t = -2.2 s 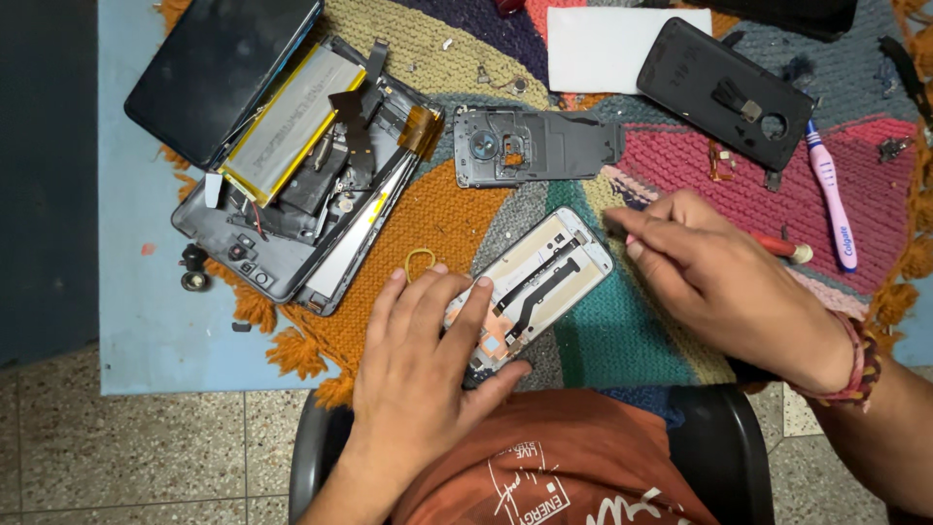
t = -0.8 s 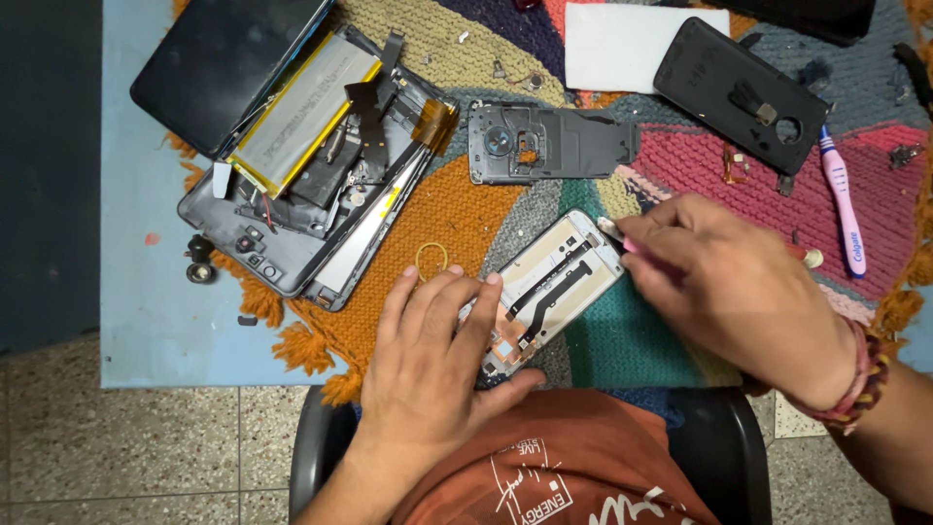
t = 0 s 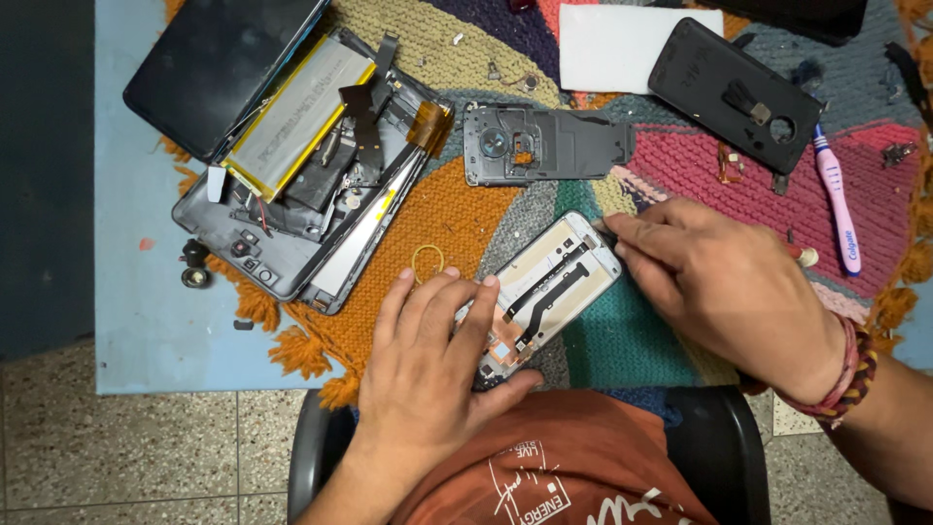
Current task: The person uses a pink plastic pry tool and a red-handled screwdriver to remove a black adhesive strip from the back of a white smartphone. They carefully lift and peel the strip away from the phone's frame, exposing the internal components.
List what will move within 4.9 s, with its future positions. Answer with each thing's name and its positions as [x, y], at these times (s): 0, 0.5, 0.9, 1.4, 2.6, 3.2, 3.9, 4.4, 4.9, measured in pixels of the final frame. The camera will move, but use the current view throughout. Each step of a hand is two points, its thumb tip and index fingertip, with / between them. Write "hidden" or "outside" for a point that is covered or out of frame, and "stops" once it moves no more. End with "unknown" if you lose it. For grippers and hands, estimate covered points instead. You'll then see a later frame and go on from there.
pink pry tool with blade: [614, 239] [615, 238] [610, 237] [614, 237] hidden hidden hidden [609, 234] [678, 268]
left hand: [532, 379]/[491, 284] [532, 378]/[489, 284] [534, 385]/[492, 288] [535, 383]/[494, 291] [532, 387]/[501, 299] [530, 388]/[504, 299] [531, 386]/[505, 292] stops
right hand: [627, 262]/[617, 227] [630, 252]/[618, 221] [632, 262]/[617, 227] [628, 260]/[618, 226] [626, 273]/[610, 230] [614, 254]/[602, 227] [618, 259]/[609, 231] [627, 253]/[615, 226] [620, 243]/[605, 233]

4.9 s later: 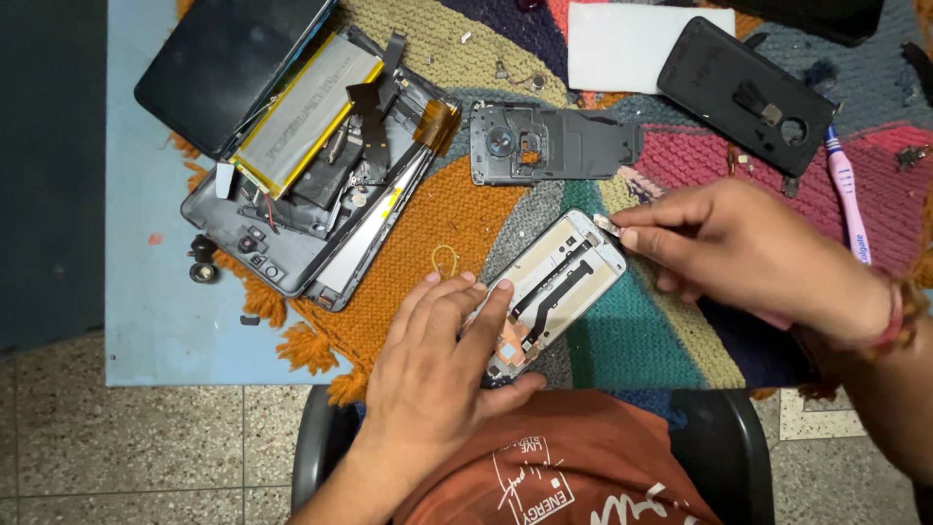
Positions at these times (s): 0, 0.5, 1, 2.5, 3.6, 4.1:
pink pry tool with blade: [685, 268] [612, 235] [608, 232] [701, 257] [637, 219] [657, 241]
left hand: [534, 383]/[505, 286] [533, 383]/[502, 284] [535, 383]/[503, 285] [532, 383]/[509, 286] [504, 355]/[487, 268] [510, 350]/[488, 265]
right hand: [627, 242]/[611, 232] [625, 246]/[615, 219] [625, 247]/[616, 219] [610, 222]/[593, 226] [638, 233]/[630, 208] [664, 255]/[642, 220]

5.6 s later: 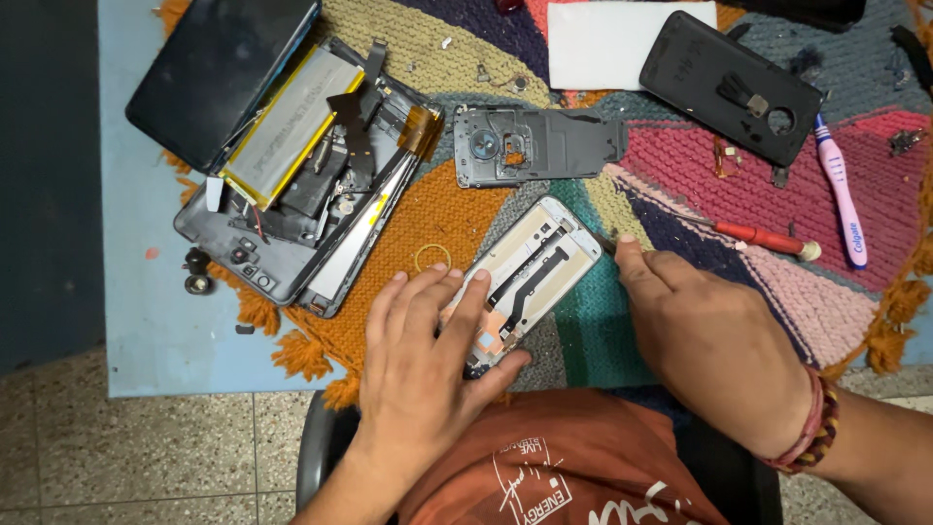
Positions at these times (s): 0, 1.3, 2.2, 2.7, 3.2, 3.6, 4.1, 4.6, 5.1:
pink pry tool with blade: [614, 245] [627, 263] [620, 251] [623, 252] [621, 254] [620, 252] [620, 249] [619, 247] [686, 283]
right hand: [649, 295]/[627, 238] [632, 289]/[626, 253] [628, 273]/[621, 240] [630, 272]/[620, 239] [633, 278]/[622, 240] [647, 289]/[624, 237] [641, 278]/[620, 236] [619, 263]/[614, 246] [629, 260]/[600, 238]

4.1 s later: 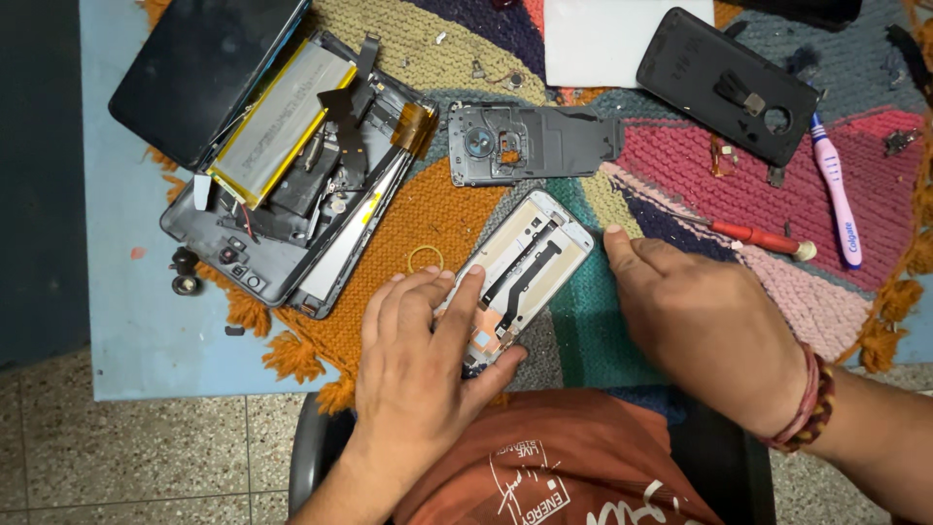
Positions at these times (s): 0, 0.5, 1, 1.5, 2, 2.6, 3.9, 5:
white smartphone frame: [515, 279] [510, 275] [511, 274] [509, 274] [509, 273] [512, 271] [531, 265] [530, 267]
pink pry tool with blade: [612, 249] [613, 247] [681, 283] [649, 263] [692, 227] [694, 247] stops
red-handled screwdriver: [748, 235] [748, 235] [748, 235] [748, 235] [748, 235] [748, 235] [664, 304] [701, 269]
left hand: [514, 354]/[476, 268] [513, 354]/[475, 268] [512, 354]/[474, 267] [511, 348]/[469, 264] [510, 343]/[469, 271] [505, 338]/[476, 270] [547, 322]/[515, 237] [544, 321]/[518, 244]
right hand: [634, 278]/[613, 236] [612, 263]/[607, 246] [622, 259]/[593, 237] [627, 270]/[618, 232] [666, 237]/[666, 195] [770, 201]/[788, 154] [659, 322]/[643, 285] [710, 279]/[713, 241]

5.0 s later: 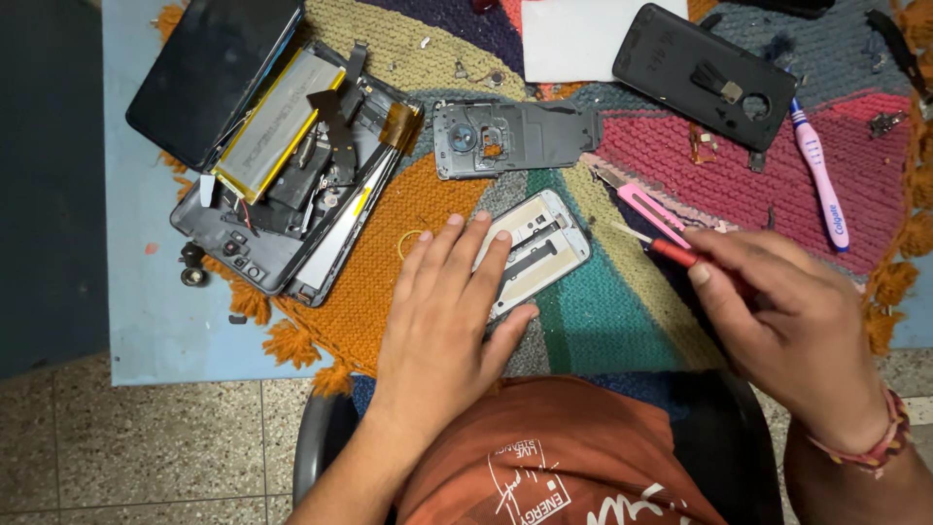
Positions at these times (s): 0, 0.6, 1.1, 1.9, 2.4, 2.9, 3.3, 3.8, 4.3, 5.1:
red-handled screwdriver: [681, 255] [707, 206] [704, 215] stops
black strip with orange underside: [528, 242] [528, 242] [528, 242] [528, 242] [528, 242] [528, 242] [528, 242] [528, 242] [528, 242] [477, 274]
left hand: [530, 314]/[501, 237] [491, 322]/[471, 264] [487, 323]/[452, 255] [487, 326]/[455, 256] [490, 325]/[458, 258] [494, 326]/[459, 258] [496, 326]/[460, 259] [496, 326]/[460, 259] [494, 325]/[458, 259] [487, 329]/[443, 247]
right hand: [696, 269]/[698, 231] [708, 218]/[722, 181] [625, 289]/[583, 252] [556, 322]/[565, 219] [560, 330]/[574, 223] [554, 333]/[569, 220] [553, 312]/[563, 219] [556, 311]/[569, 225] [559, 258]/[559, 220] [470, 297]/[482, 266]

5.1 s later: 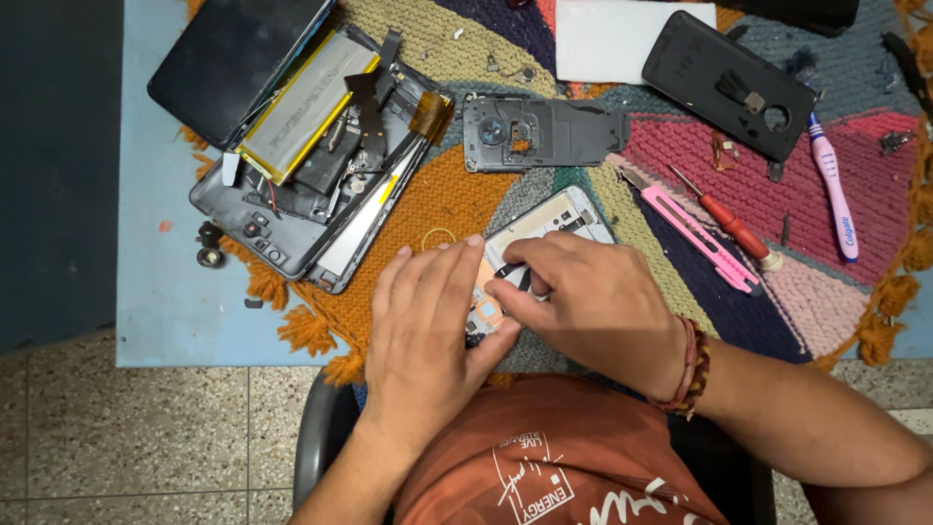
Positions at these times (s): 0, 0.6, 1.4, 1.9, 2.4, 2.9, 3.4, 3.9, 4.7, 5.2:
black strip with orange underside: [510, 267] [555, 243] [612, 206] [587, 216] [581, 230] [581, 222] [586, 223] [589, 221] [573, 232] [575, 231]
left hand: [510, 323]/[474, 240] [515, 319]/[488, 257] [516, 319]/[488, 255] [519, 317]/[489, 256] [515, 317]/[487, 255] [516, 317]/[486, 256] [515, 319]/[488, 257] [515, 318]/[488, 257] [521, 315]/[486, 263] [522, 316]/[490, 264]
right hand: [497, 290]/[509, 260] [573, 243]/[570, 248] [658, 182]/[653, 200] [602, 227]/[602, 205] [587, 244]/[595, 214] [590, 232]/[584, 213] [589, 229]/[586, 210] [588, 232]/[594, 220] [561, 309]/[573, 202] [563, 298]/[574, 204]

